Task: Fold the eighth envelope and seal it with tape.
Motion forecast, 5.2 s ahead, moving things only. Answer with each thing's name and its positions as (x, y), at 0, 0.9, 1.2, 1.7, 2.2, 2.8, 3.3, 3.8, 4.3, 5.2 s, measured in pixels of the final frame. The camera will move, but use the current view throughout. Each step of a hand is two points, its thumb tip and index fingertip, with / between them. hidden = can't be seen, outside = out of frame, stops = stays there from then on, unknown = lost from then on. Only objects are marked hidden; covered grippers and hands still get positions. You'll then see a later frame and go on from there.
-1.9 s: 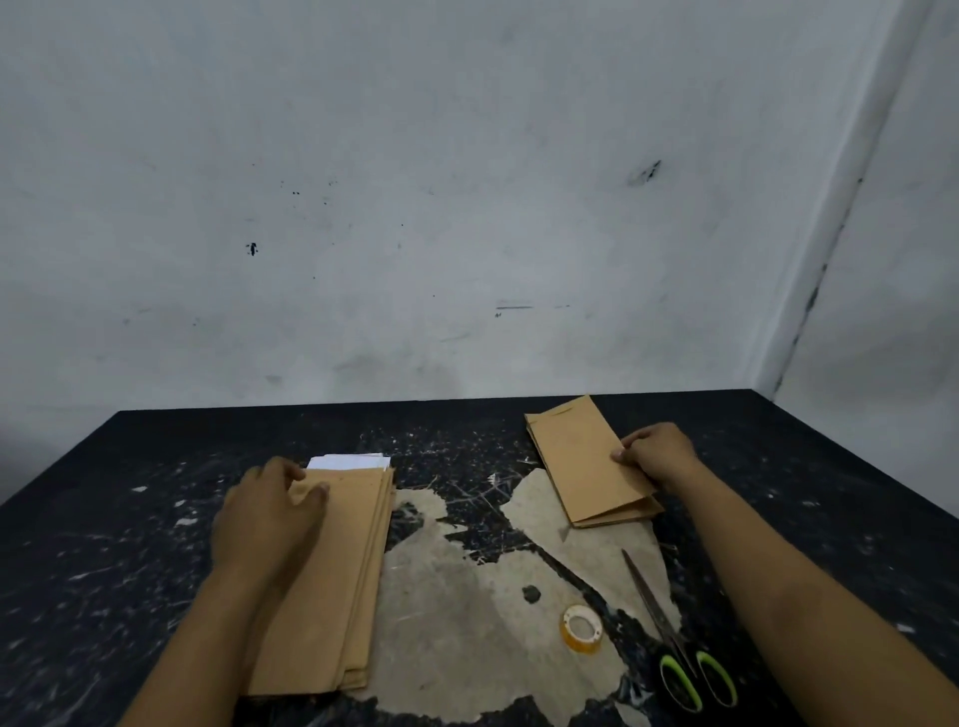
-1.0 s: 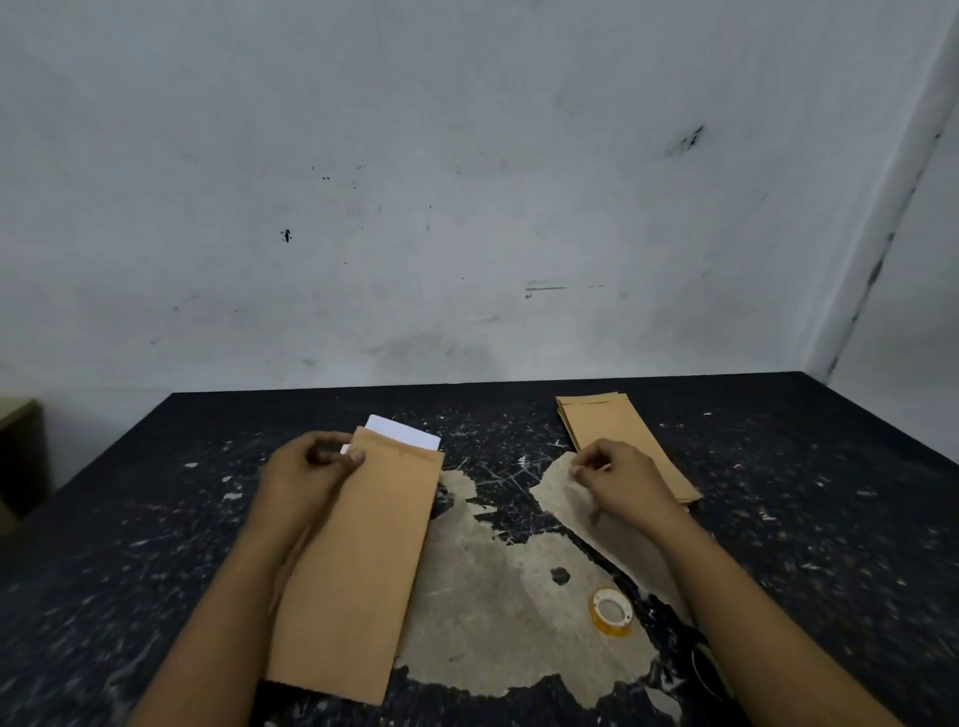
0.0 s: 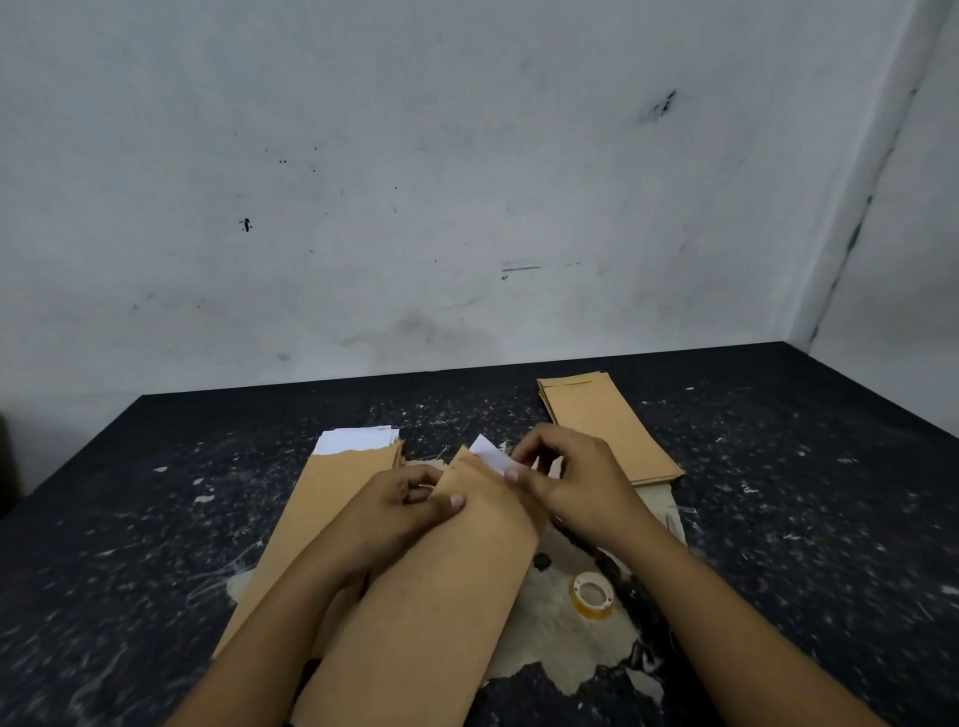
brown paper envelope: (436, 592) (445, 610) (441, 605) (439, 601) (486, 593) (483, 614) (503, 627) (500, 658) stops
small yellow tape roll: (592, 595) (592, 595) (592, 595) (592, 595) (592, 595) (592, 595) (592, 595) (594, 595) (520, 509) hidden
white folded paper: (494, 457) (531, 477) (529, 484) hidden hidden hidden hidden hidden hidden hidden
left hand: (459, 497)/(465, 493) (475, 534)/(477, 493) (479, 530)/(481, 496) (474, 522)/(476, 494) (460, 496)/(454, 486) (460, 496)/(460, 482) (456, 502)/(463, 494) (588, 606)/(598, 582) (505, 517)/(517, 520) (492, 525)/(467, 539)
right hand: (511, 469)/(512, 465) (495, 518)/(521, 511) (507, 509)/(512, 520) (500, 517)/(508, 525) (516, 488)/(516, 462) (507, 488)/(506, 496) (518, 502)/(517, 489) (540, 463)/(541, 470) (524, 465)/(519, 499) (553, 477)/(556, 491)

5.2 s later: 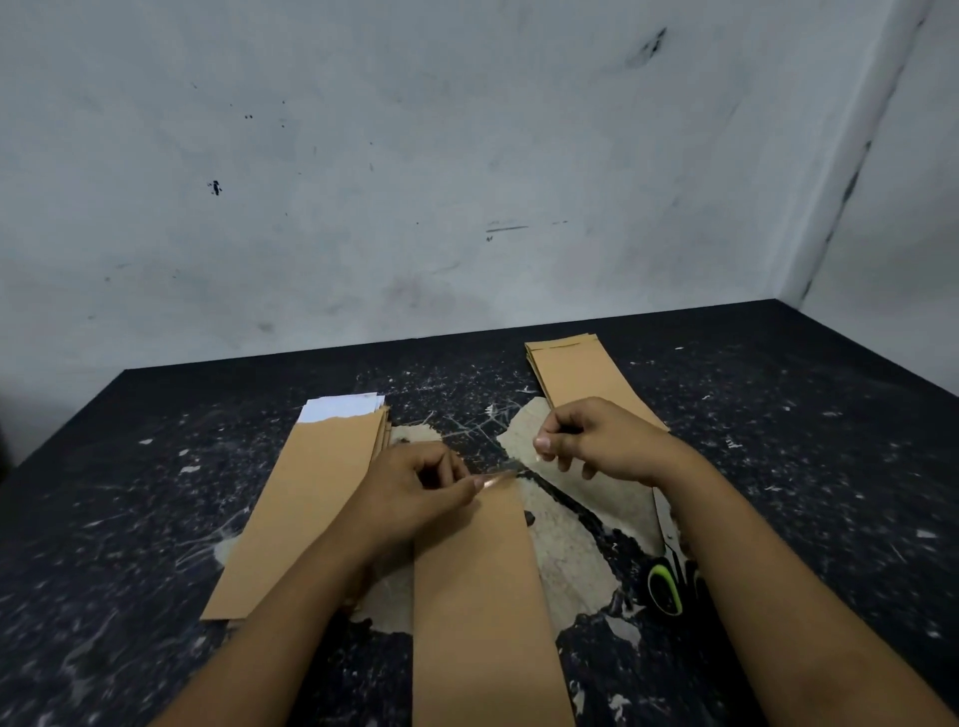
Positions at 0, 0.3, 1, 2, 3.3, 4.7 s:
small yellow tape roll: hidden hidden (473, 530) (454, 523) (457, 531) (498, 471)
scissors with black and green handles: (667, 565) (667, 565) (667, 565) (587, 532) (646, 559) (656, 597)
strip of clear tape: (506, 471) (522, 473) (492, 493) (483, 473) (486, 473) hidden
left hand: (475, 485)/(450, 499) (478, 501)/(515, 491) (493, 498)/(517, 470) (469, 494)/(495, 450) (478, 507)/(500, 452) (484, 455)/(473, 400)
right hand: (537, 437)/(539, 451) (531, 451)/(539, 461) (627, 550)/(663, 544) (628, 561)/(593, 544) (661, 576)/(682, 577) (469, 485)/(485, 482)

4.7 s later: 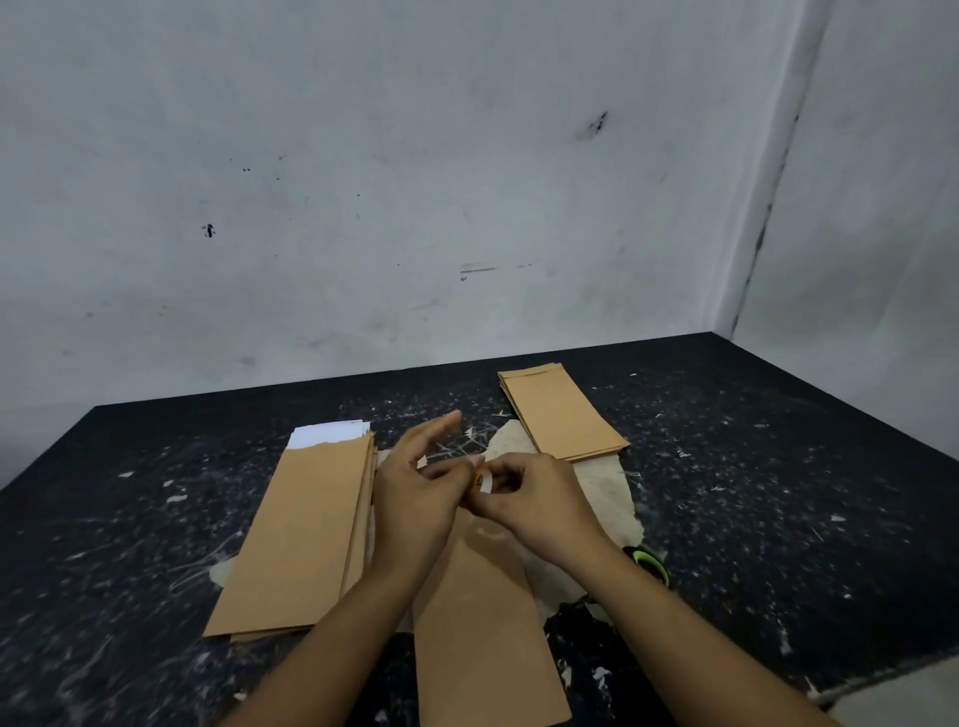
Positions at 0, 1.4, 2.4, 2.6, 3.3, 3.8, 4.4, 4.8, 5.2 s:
brown paper envelope: (481, 613) (481, 613) (474, 588) (473, 591) (472, 587) (476, 564) (495, 529) (478, 532) (471, 517)
small yellow tape roll: (484, 480) (539, 530) stops
strip of clear tape: hidden (459, 455) (454, 492) (454, 498) (455, 504) (450, 486) (457, 460) (462, 460) (452, 448)
left hand: (473, 463)/(463, 414) (437, 450)/(436, 440) (422, 499)/(428, 501) (420, 506)/(431, 504) (433, 506)/(425, 493) (442, 485)/(434, 478) (447, 458)/(423, 429) (435, 462)/(417, 434) (418, 449)/(403, 427)
right hand: (460, 492)/(474, 490) (477, 457)/(469, 450) (479, 490)/(484, 475) (480, 497)/(486, 479) (477, 502)/(491, 484) (447, 480)/(464, 484) (463, 457)/(477, 430) (498, 456)/(486, 432) (494, 473)/(482, 450)

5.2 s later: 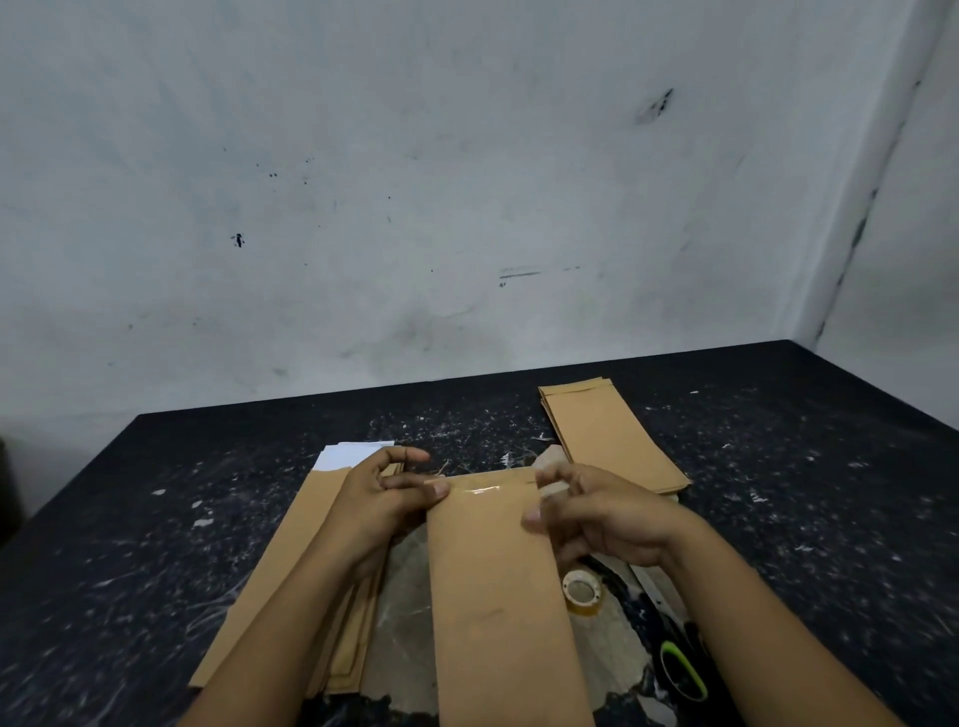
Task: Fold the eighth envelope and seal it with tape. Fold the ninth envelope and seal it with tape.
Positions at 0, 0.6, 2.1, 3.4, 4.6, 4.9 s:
brown paper envelope: (501, 597) (605, 430) (608, 449) stops
brown paper envelope: (288, 558) (322, 565) (332, 578) (527, 598) (464, 612) (465, 638)
white folded paper: (348, 456) (348, 456) (370, 433) (422, 485) hidden hidden
left hand: (445, 491)/(430, 462) (382, 450)/(383, 453) (345, 460)/(334, 455) (449, 515)/(423, 525) (419, 510)/(419, 485) (432, 536)/(440, 501)
right hand: (530, 524)/(518, 493) (605, 381)/(602, 382) (549, 466)/(550, 475) (493, 540)/(479, 534) (468, 565)/(458, 538) (476, 507)/(476, 484)

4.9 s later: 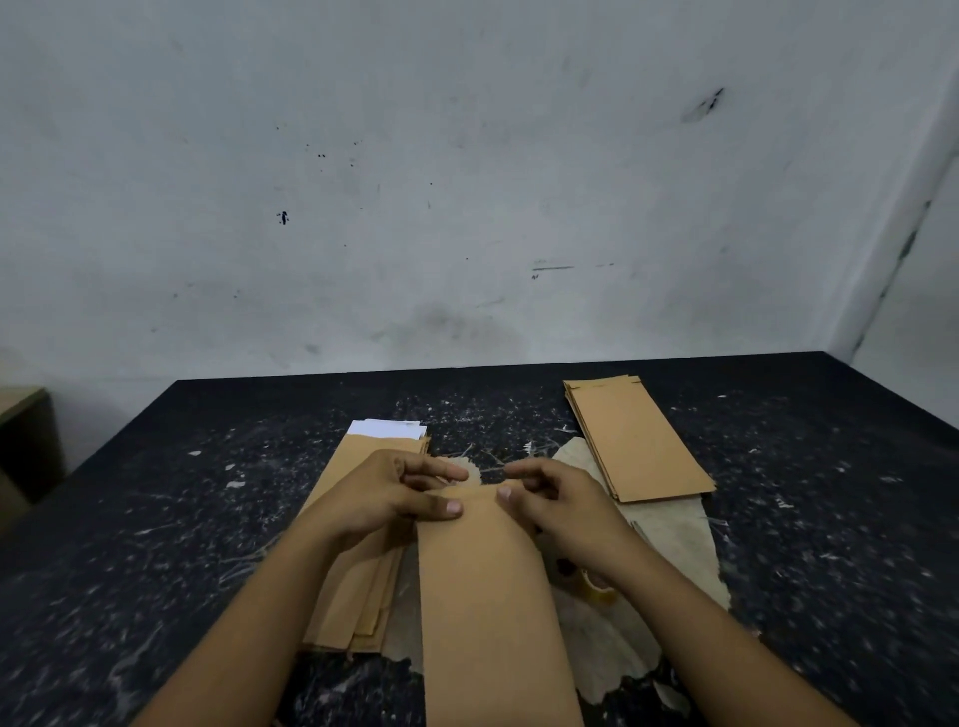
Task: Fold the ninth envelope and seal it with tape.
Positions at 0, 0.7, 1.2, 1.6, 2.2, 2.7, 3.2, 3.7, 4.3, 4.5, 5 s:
brown paper envelope: (489, 607) (509, 614) (495, 609) (503, 612) (508, 613) (483, 603) (457, 614) (459, 594) (489, 640) stops
small yellow tape roll: (598, 585) (598, 585) (598, 585) (598, 585) (598, 585) (598, 585) (598, 585) (598, 585) (598, 585) (607, 580) (537, 484)
left hand: (457, 511)/(466, 479) (476, 513)/(479, 485) (473, 488)/(485, 485) (483, 494)/(480, 499) (483, 500)/(489, 499) (497, 516)/(508, 519) (500, 464)/(513, 484) (464, 470)/(469, 467) (516, 502)/(508, 491) (596, 597)/(603, 555) (515, 491)/(533, 494)
right hand: (501, 487)/(502, 465) (524, 495)/(523, 489) (514, 505)/(519, 483) (525, 494)/(518, 493) (526, 482)/(523, 482) (523, 497)/(505, 485) (515, 503)/(514, 497) (536, 500)/(536, 491) (572, 462)/(570, 467) (573, 463)/(572, 468) (552, 457)/(542, 478)

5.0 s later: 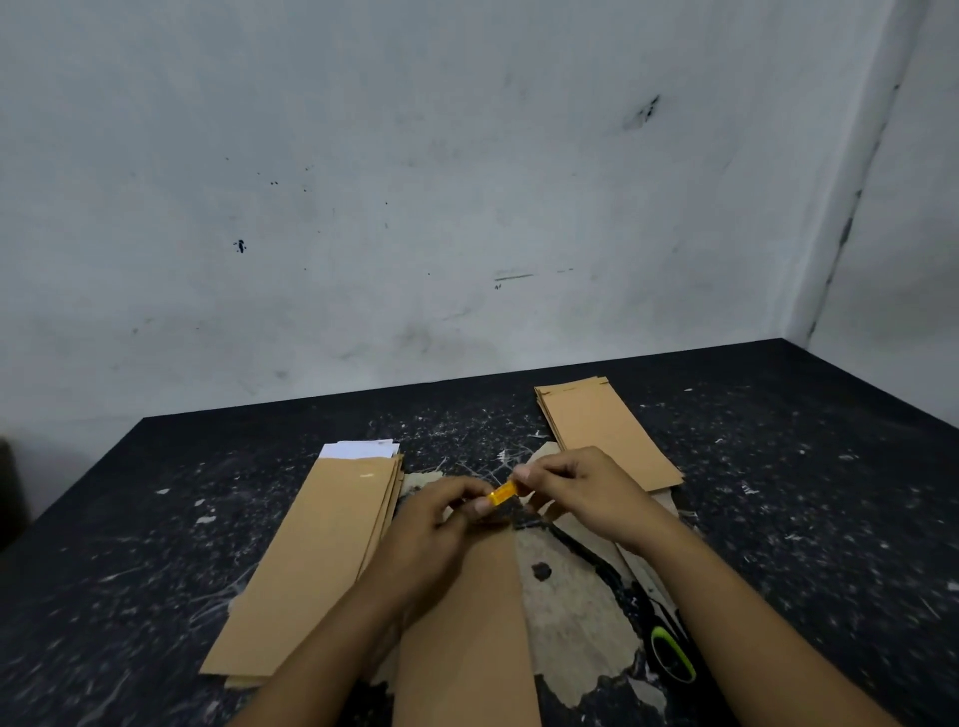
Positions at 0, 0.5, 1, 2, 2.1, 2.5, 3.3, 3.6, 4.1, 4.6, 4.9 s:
small yellow tape roll: (502, 493) hidden hidden (495, 587) (501, 590) (514, 592) (502, 579) (500, 578) (506, 587) (493, 588) (495, 590)
scissors with black and green handles: (655, 613) (655, 613) (655, 613) (655, 613) (655, 613) (660, 624) (639, 612) (636, 599) (602, 584) (618, 582) (655, 594)
strip of clear tape: hidden (510, 476) (521, 477) (524, 553) (530, 557) (530, 546) (515, 532) (510, 531) (516, 537) (505, 522) (509, 523)
left hand: (485, 502)/(501, 503) (493, 483)/(486, 503) (494, 501)/(468, 536) (525, 554)/(543, 536) (531, 554)/(547, 538) (529, 562)/(546, 524) (516, 545)/(526, 508) (513, 541)/(522, 503) (516, 554)/(530, 513) (509, 554)/(522, 496) (514, 555)/(525, 495)
right hand: (518, 465)/(511, 486) (528, 458)/(525, 463) (549, 447)/(546, 456) (571, 481)/(586, 514) (590, 498)/(605, 518) (645, 656)/(680, 628) (697, 648)/(657, 602) (682, 632)/(633, 596) (646, 612)/(610, 581) (672, 594)/(629, 571) (679, 600)/(670, 577)

